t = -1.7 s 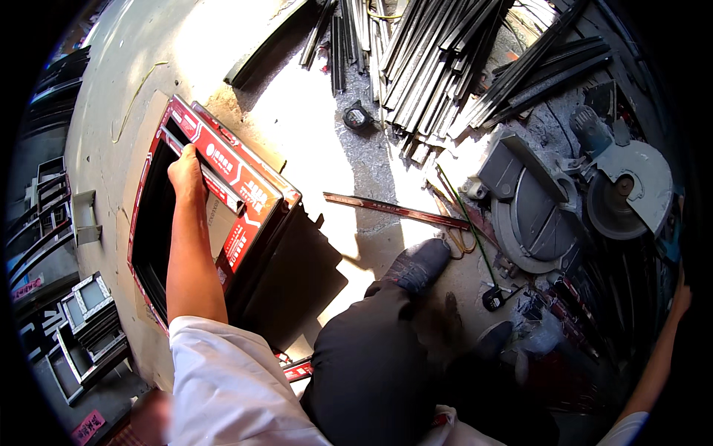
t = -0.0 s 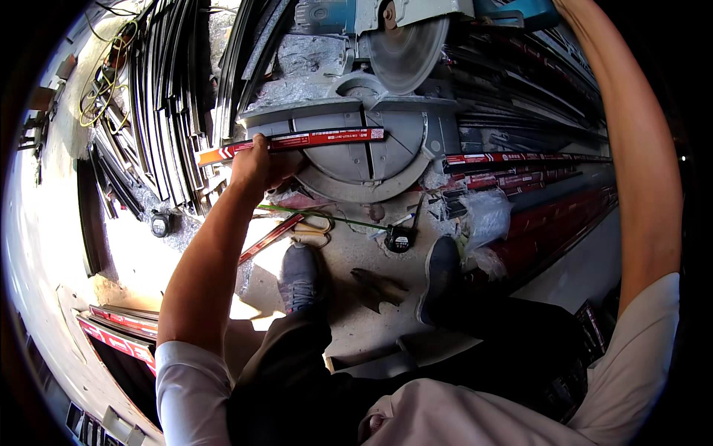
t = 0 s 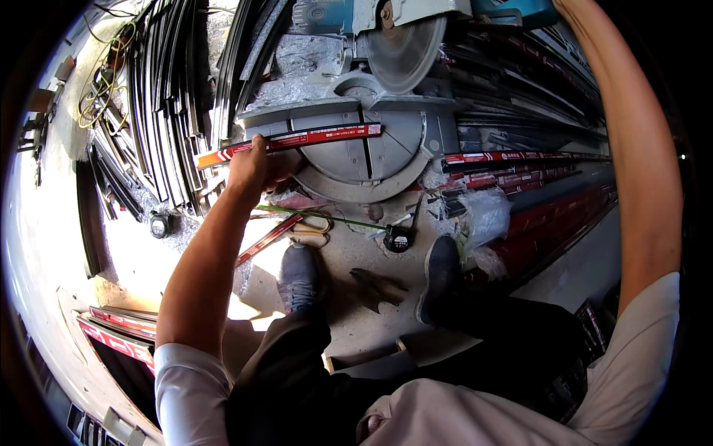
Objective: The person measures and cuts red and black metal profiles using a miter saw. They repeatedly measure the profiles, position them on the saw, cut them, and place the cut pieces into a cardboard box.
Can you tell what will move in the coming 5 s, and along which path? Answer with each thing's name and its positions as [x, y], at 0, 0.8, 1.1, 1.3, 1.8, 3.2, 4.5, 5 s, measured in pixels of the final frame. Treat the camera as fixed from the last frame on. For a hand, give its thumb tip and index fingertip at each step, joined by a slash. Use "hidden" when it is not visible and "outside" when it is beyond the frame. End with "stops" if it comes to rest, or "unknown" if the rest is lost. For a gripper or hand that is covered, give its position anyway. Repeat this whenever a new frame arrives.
red and black metal profile: [290, 140] [278, 128] stops
miter saw head with blue handle: [427, 28] [419, 30] [419, 32] [420, 32] [434, 48] [426, 118] [427, 117] [433, 109]
left hand: [259, 133]/[277, 159] [256, 134]/[234, 136] [266, 133]/[247, 132] [264, 133]/[246, 130] [255, 135]/[238, 132] stops
right hand: outside outside outside outside outside [491, 143]/[519, 109] [492, 144]/[522, 110] [510, 109]/[529, 75]

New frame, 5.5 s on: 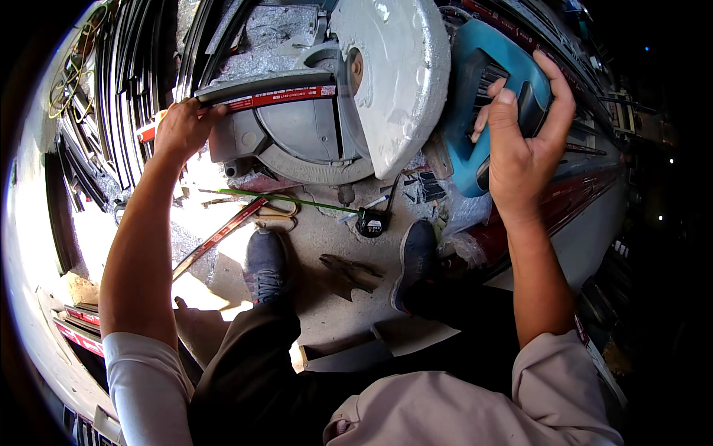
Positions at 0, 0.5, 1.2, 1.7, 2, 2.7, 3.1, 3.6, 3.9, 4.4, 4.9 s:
miter saw head with blue handle: [412, 80] [408, 86] [406, 88] [408, 86] [408, 85] [406, 87] [404, 89] [401, 92] [398, 93] [392, 99] [389, 99]
right hand: [501, 91]/[531, 59] [491, 104]/[526, 71] [486, 114]/[523, 80] [491, 107]/[526, 74] [492, 105]/[527, 71] [489, 110]/[526, 76] [486, 116]/[524, 81] [479, 129]/[515, 96] [474, 134]/[511, 104] [458, 151]/[498, 126] [452, 155]/[494, 132]

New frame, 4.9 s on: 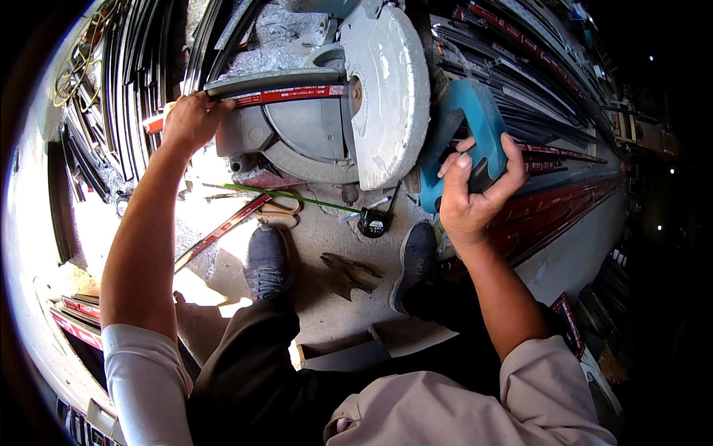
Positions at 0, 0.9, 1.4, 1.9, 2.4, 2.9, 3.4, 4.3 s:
red and black metal profile: [243, 98] [242, 100] [242, 99] [199, 141] [98, 252] [108, 329] [116, 348] [95, 343]
miter saw head with blue handle: [398, 100] [405, 97] [420, 78] [435, 39] [442, 24] outside outside outside
left hand: [232, 100]/[210, 108] [233, 100]/[213, 107] [233, 102]/[213, 107] [172, 157]/[165, 147] [87, 279]/[73, 273] [107, 349]/[95, 347] [114, 362]/[105, 362] [95, 332]/[99, 324]
right hand: [457, 157]/[499, 136] [467, 147]/[509, 122] [500, 104]/[537, 72] [524, 29]/[537, 4] [523, 8]/outside outside [90, 107]/[129, 63] [136, 352]/[134, 336]

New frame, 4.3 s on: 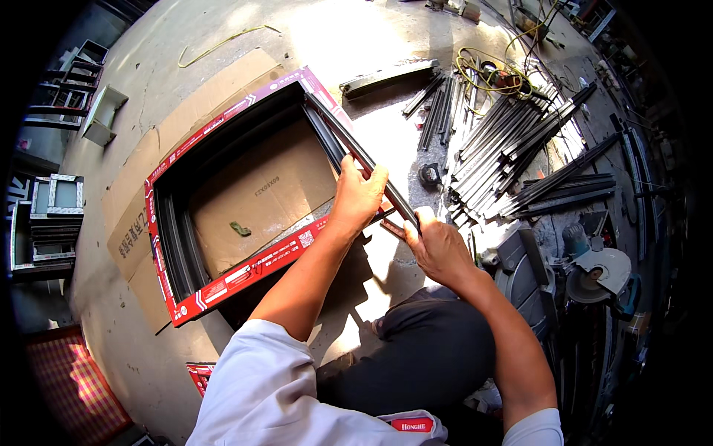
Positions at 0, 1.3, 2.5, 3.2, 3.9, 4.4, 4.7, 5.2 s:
red and black metal profile: [363, 159] [329, 141] stops
left hand: [381, 165]/[365, 161] [327, 129]/[333, 138] [322, 126]/[332, 143] [325, 126]/[335, 145] [317, 128]/[327, 146] [320, 127]/[328, 147] [317, 125]/[326, 146] [320, 124]/[330, 141]
right hand: [409, 229]/[417, 225] [416, 257]/[418, 249] stops

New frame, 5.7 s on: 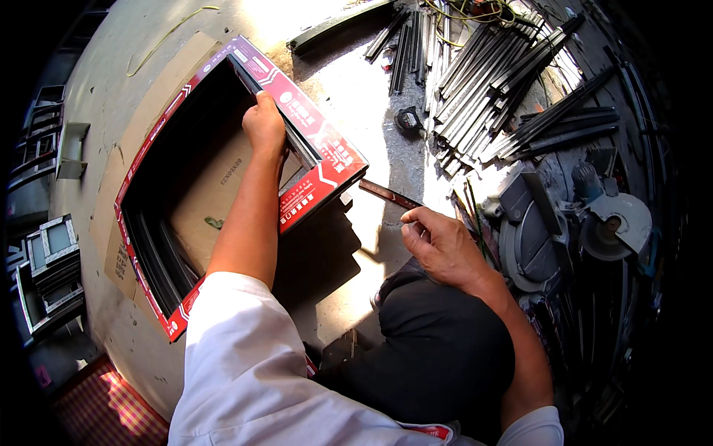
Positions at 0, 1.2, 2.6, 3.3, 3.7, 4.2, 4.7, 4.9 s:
red and black metal profile: [274, 113] [223, 123] [518, 252] [489, 211] [490, 217] [493, 200] [512, 184] [511, 185]
left hand: [262, 92]/[280, 106] [223, 109]/[236, 117] [483, 256]/[467, 252] [485, 184]/[488, 198] [483, 206]/[484, 176] [492, 197]/[478, 180] [514, 179]/[495, 165] [513, 180]/[496, 164]
right hand: [407, 230]/[408, 222] [451, 290]/[450, 284] [545, 265]/[540, 270] [491, 261]/[495, 254] [505, 260]/[501, 257] [529, 279]/[528, 274] [579, 308]/[575, 303] [616, 300]/[613, 293]

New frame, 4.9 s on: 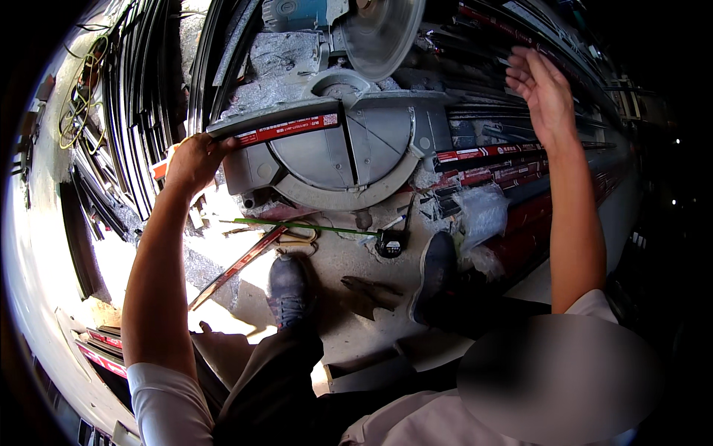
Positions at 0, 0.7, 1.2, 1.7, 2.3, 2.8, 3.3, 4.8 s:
miter saw head with blue handle: [388, 25] [386, 29] [423, 65] [402, 118] [401, 119] [402, 117] [406, 114] [409, 110]
right hand: [528, 54]/[512, 49] outside [504, 4]/outside [489, 129]/[508, 97] [486, 139]/[505, 106] [487, 139]/[506, 105] [493, 128]/[510, 94] [498, 117]/[514, 84]

